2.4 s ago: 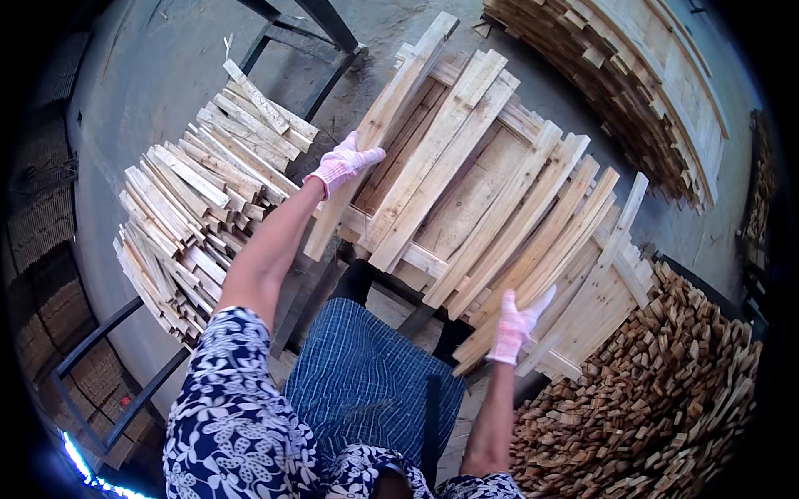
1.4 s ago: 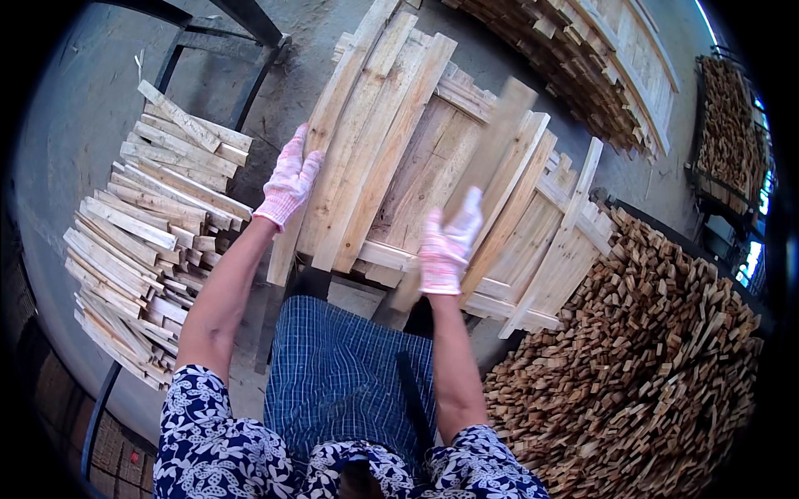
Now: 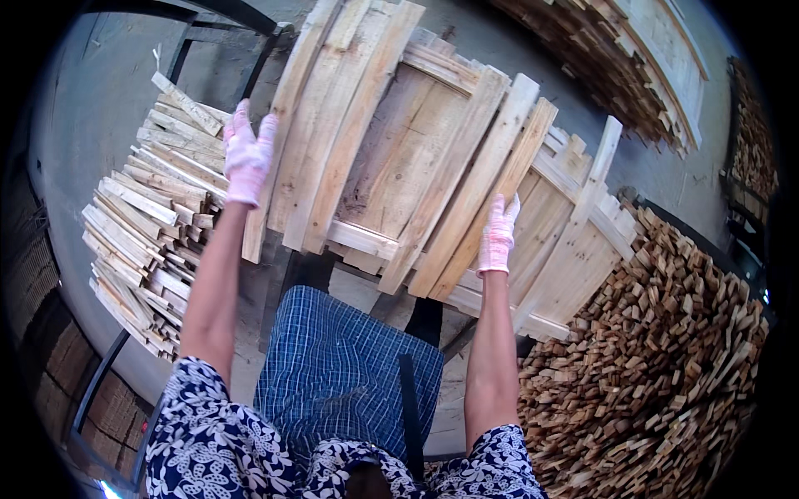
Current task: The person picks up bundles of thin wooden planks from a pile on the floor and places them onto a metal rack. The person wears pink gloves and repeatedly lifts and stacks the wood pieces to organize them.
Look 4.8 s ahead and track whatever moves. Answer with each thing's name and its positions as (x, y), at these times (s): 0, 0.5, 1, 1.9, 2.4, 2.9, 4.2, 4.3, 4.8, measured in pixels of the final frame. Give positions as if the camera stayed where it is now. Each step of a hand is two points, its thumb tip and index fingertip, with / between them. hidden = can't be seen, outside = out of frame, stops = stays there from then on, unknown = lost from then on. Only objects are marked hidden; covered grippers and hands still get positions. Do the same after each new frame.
bunch of long wooden planks: (277, 115) (302, 115) (271, 135) (271, 135) (271, 135) (271, 135) (271, 135) (271, 135) (293, 105)
small bundle of wooden planks: (447, 181) (394, 156) hidden hidden hidden hidden hidden hidden hidden
pale wooden plank: (479, 185) (412, 158) hidden hidden hidden hidden hidden hidden hidden
orange-tinted wooden plank: (497, 200) (421, 160) hidden hidden hidden hidden hidden hidden hidden
bundle of wooden planks: hidden hidden hidden (135, 275) (186, 291) (341, 206) (514, 232) (505, 229) (533, 237)
left hand: (282, 119)/(266, 104) (281, 138)/(288, 120) (166, 258)/(163, 256) (146, 266)/(160, 268) (187, 306)/(197, 297) (303, 269)/(300, 197) (420, 172)/(421, 135) (420, 177)/(420, 137) (282, 100)/(277, 97)
right hand: (497, 196)/(514, 192) (428, 157)/(456, 149) (181, 230)/(175, 214) (145, 259)/(153, 245) (174, 289)/(181, 265) (327, 268)/(375, 212) (416, 267)/(455, 249) (424, 242)/(468, 221) (407, 197)/(441, 179)

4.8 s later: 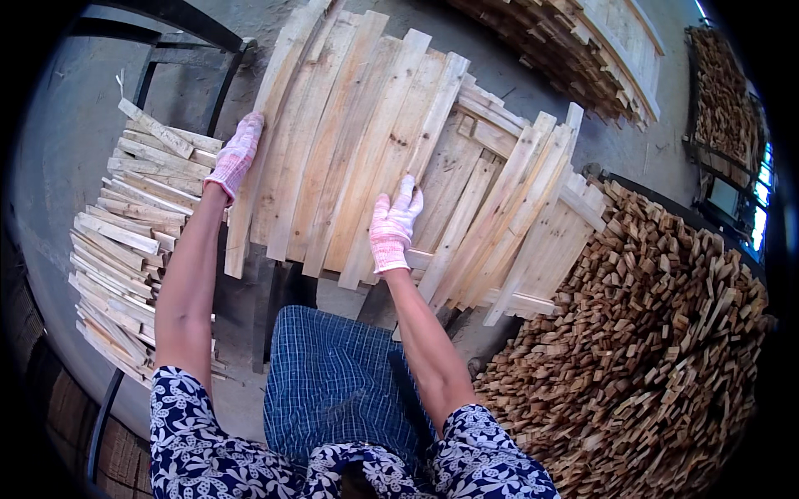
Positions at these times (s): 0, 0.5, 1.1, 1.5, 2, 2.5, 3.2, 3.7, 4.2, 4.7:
bunch of long wooden planks: (263, 122) (258, 119) (258, 119) (258, 119) (258, 119) (251, 118) (278, 147) (255, 140) stops
bundle of wooden planks: (506, 218) (493, 197) (502, 208) (521, 205) (448, 182) (427, 186) stops
left hand: (252, 118)/(245, 115) (449, 229)/(429, 206) (484, 191)/(474, 149) (441, 167)/(452, 140) (317, 101)/(304, 74) (266, 77)/(257, 78) (298, 72)/(268, 84) (189, 212)/(184, 209) (180, 343)/(194, 344) (182, 324)/(191, 308)
right hand: (382, 197)/(413, 177) (478, 211)/(516, 208) (485, 219)/(501, 204) (483, 227)/(519, 217) (420, 212)/(456, 187) (480, 227)/(513, 208) (473, 204)/(499, 187) (446, 166)/(449, 137) (173, 311)/(174, 292) (158, 298)/(174, 275)

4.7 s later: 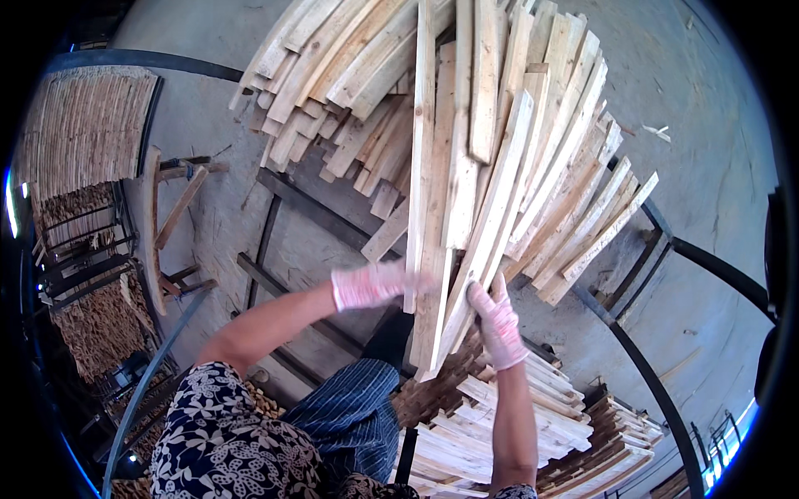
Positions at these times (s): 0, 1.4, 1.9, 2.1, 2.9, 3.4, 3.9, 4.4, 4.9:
large bundle of wooden planks: (456, 206) (414, 389) (423, 366) (414, 411) (396, 491) (394, 468) (399, 481) (405, 477) (403, 487)
narrow wooden plank: hidden hidden hidden hidden hidden (419, 474) (440, 475) (465, 451) (468, 451)
left hand: (419, 268)/(426, 254) (396, 420)/(399, 387) (410, 366)/(416, 348) (392, 435)/(390, 395) (387, 497)/(404, 474) (398, 469)/(414, 459) (414, 461)/(431, 454) (444, 437)/(463, 424) (440, 429)/(466, 414)
right hand: (477, 273)/(479, 255) (423, 474)/(456, 424) (451, 376)/(462, 342) (427, 448)/(449, 400) (387, 498)/(390, 492) (380, 467)/(378, 462) (401, 483)/(400, 486) (410, 471)/(419, 484) (440, 444)/(449, 458)

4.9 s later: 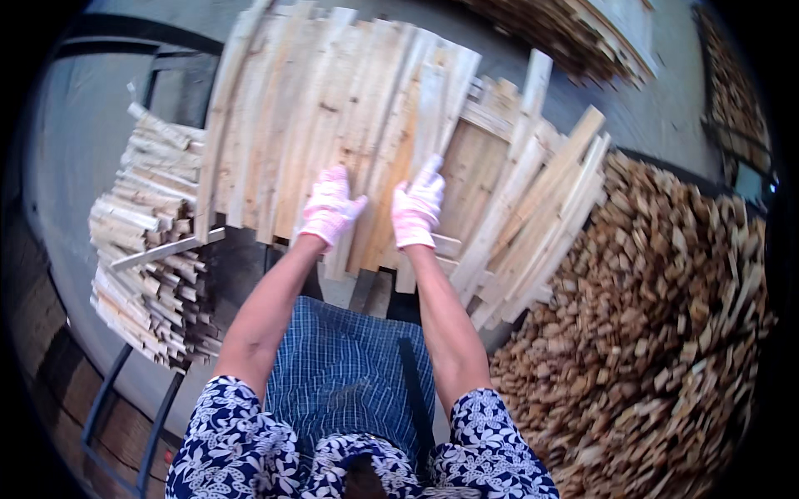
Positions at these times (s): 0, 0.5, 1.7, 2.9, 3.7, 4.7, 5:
large bundle of wooden planks: (549, 225) (549, 225) (549, 225) (552, 207) (559, 240) stops
long pale wooden plank: (509, 175) (509, 182) (471, 189) (305, 132) (317, 125) (311, 135) (311, 135)
tan wooden plank: hidden hidden hidden hidden (540, 235) (523, 237) (469, 179)
knotty pale wooden plank: hidden hidden hidden hidden hidden (556, 223) (515, 205)
left hand: (365, 198)/(337, 168) (443, 196)/(439, 177) (303, 170)/(285, 138) (458, 200)/(468, 170) (307, 167)/(307, 130) (523, 264)/(500, 237) (473, 208)/(450, 176)
right hand: (408, 184)/(445, 158) (472, 236)/(502, 213) (454, 210)/(492, 192) (536, 182)/(560, 165) (427, 181)/(447, 156) (555, 229)/(565, 219) (504, 223)/(520, 211)

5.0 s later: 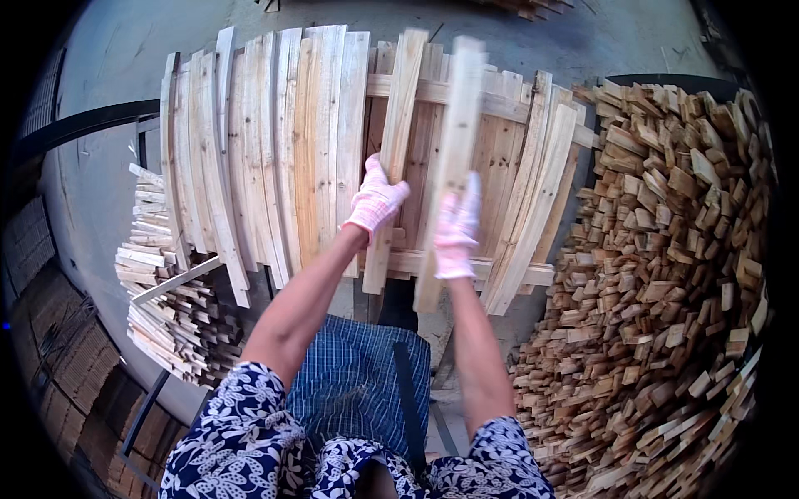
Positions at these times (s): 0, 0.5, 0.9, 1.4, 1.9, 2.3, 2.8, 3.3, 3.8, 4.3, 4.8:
bunch of long wooden planks: (169, 162) (169, 162) (169, 162) (169, 162) (169, 162) (169, 162) (169, 162) (173, 168) (249, 203) (231, 183) (203, 244)
large bundle of wooden planks: (537, 193) (537, 193) (538, 194) (550, 201) (454, 169) (447, 178) (422, 170) stops
long pale wooden plank: (227, 168) (227, 168) (227, 168) (227, 168) (227, 168) (227, 168) (198, 160) hidden hidden hidden hidden
narrow wooden plank: (277, 156) (277, 156) (277, 156) (277, 156) (277, 156) (277, 156) (266, 169) (267, 171) (242, 184) (281, 125) (195, 88)
knotty pale wooden plank: (452, 168) (406, 156) (397, 161) (397, 161) (397, 161) (397, 161) hidden hidden hidden hidden hidden
left hand: (405, 186)/(376, 159) (362, 195)/(340, 156) (360, 213)/(344, 172) (358, 211)/(340, 170) (372, 213)/(355, 172) (342, 197)/(325, 163) (213, 193)/(198, 166) (186, 196)/(167, 174) (265, 224)/(245, 198) (260, 205)/(228, 187) (223, 254)/(227, 241)
right hand: (447, 195)/(471, 175) (384, 180)/(427, 163) (509, 197)/(541, 178) (538, 189)/(567, 177) (452, 166)/(485, 154) (442, 158)/(473, 146) (279, 185)/(291, 147) (274, 189)/(290, 152) (261, 192)/(278, 147) (331, 166)/(319, 132) (280, 87)/(244, 68)

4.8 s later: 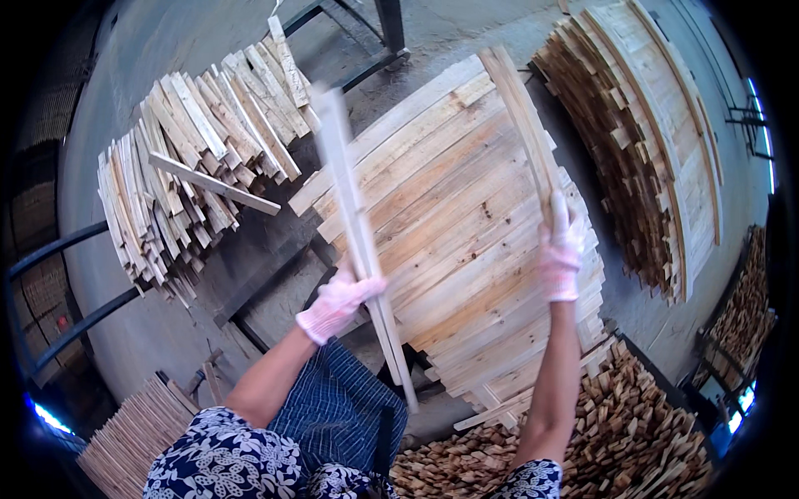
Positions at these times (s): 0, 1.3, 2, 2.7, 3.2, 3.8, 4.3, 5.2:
bunch of long wooden planks: (362, 249) (349, 282) (381, 321) (359, 277) (412, 290) (406, 282) (403, 249) (296, 228)
narrow wooden plank: (546, 175) (509, 134) (507, 181) stops
thin wooden slat: (539, 389) (539, 389) (539, 389) (539, 389) (539, 389) (552, 372) (497, 298) (295, 266)
left hand: (379, 283)/(369, 256) (383, 318)/(381, 303) (399, 341)/(407, 335) (380, 315)/(388, 288) (360, 248)/(375, 243) (362, 239)/(372, 231) (406, 243)/(413, 232) (183, 173)/(183, 180)
right hand: (544, 226)/(555, 193) (519, 77)/(528, 80) (555, 336)/(560, 344) (408, 360)/(415, 326) (429, 322)/(421, 293) (541, 366)/(570, 360) (497, 283)/(531, 268) (248, 205)/(255, 191)

